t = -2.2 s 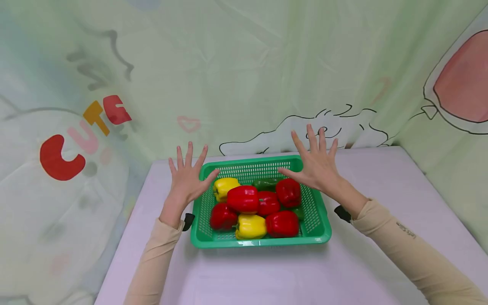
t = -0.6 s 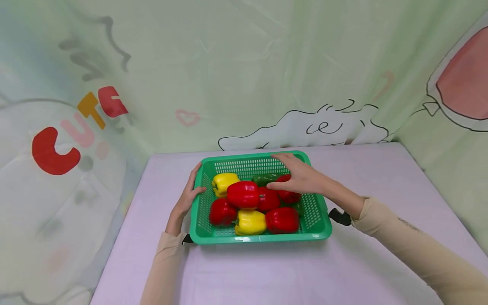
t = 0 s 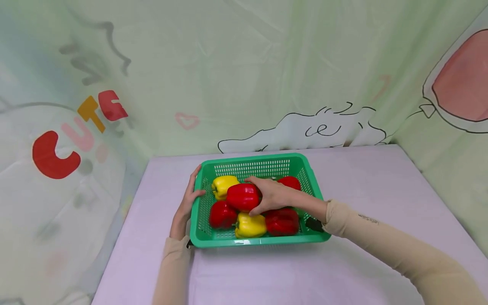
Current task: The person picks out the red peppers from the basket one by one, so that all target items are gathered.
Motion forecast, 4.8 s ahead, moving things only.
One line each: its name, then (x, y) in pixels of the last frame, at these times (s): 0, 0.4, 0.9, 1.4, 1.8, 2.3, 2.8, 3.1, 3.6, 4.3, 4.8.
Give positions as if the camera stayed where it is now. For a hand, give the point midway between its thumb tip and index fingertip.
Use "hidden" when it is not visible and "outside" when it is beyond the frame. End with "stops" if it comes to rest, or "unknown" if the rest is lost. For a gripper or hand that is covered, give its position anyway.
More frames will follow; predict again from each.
red bell pepper: (243, 197) (245, 189) (258, 174) (285, 156) (310, 142) (329, 146) (338, 158) (339, 161) stops
right hand: (257, 198) (259, 190) (269, 173) (296, 156) (320, 143) (338, 146) (347, 158) (348, 159) (347, 155) (318, 163) (296, 176)

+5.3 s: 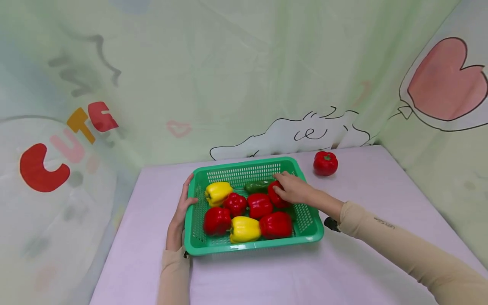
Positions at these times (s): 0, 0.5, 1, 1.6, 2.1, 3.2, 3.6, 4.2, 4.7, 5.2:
red bell pepper: (278, 194) (279, 194) (280, 197) (280, 197) (281, 195) (326, 172) (331, 177) (335, 181) stops
right hand: (285, 182) (287, 188) (286, 194) (288, 194) (287, 190) (336, 169) (340, 177) (342, 180) stops

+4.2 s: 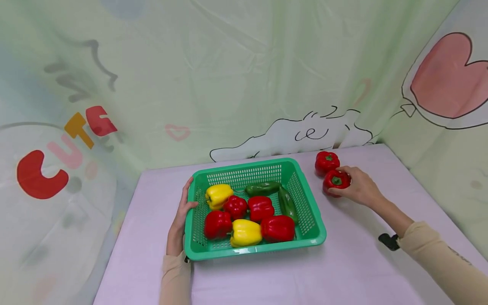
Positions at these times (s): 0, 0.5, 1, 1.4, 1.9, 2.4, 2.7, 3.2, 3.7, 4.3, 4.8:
red bell pepper: (260, 208) (260, 208) (260, 208) (260, 208) (260, 208) (260, 208) (258, 209) (258, 209) (260, 190) (295, 182) (323, 182)
right hand: (344, 181) (346, 181) (348, 180) (344, 174) (313, 179) (268, 200) (263, 204) (265, 208) (273, 191) (309, 178) (338, 179)

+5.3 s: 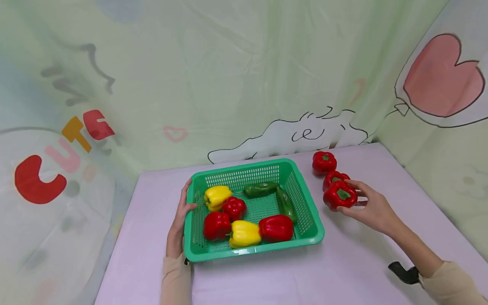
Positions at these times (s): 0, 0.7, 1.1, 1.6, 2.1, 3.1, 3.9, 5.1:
red bell pepper: (339, 197) (346, 209) stops
red bell pepper: (276, 228) (276, 228) (276, 228) (276, 228) (276, 228) (274, 228) (274, 226) (272, 205)
right hand: (353, 195) (356, 207) (357, 206) (358, 202) (336, 193) (284, 223) (285, 224) (282, 198)

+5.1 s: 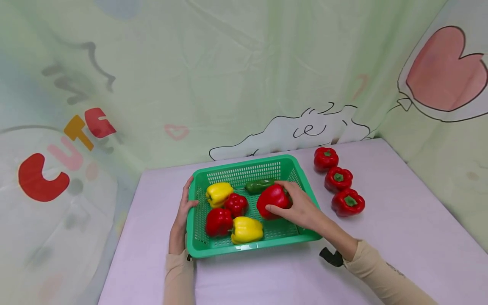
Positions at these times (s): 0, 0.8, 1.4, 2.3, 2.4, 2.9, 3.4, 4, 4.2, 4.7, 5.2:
red bell pepper: (274, 202) (302, 171) (347, 141) (350, 149) (350, 150) (349, 154) (348, 156) stops
right hand: (283, 195) (312, 167) (357, 138) (362, 147) (360, 148) (360, 153) (359, 155) (362, 155) (364, 155) (365, 155) (346, 155)

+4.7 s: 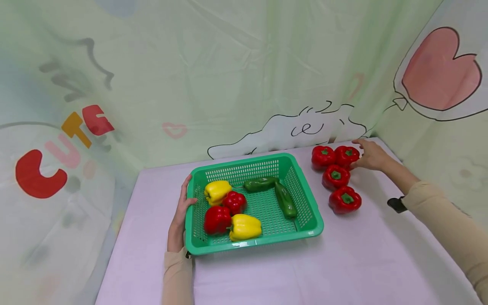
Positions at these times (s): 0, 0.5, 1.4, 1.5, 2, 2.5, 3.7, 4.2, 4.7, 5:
red bell pepper: (234, 202) (234, 202) (234, 202) (234, 202) (234, 203) (239, 201) (255, 200) (259, 197) (259, 196) (256, 191)
right hand: (362, 154) (343, 153) (266, 176) (260, 179) (244, 195) (256, 191) (264, 187) (262, 197) (265, 195) (263, 191)

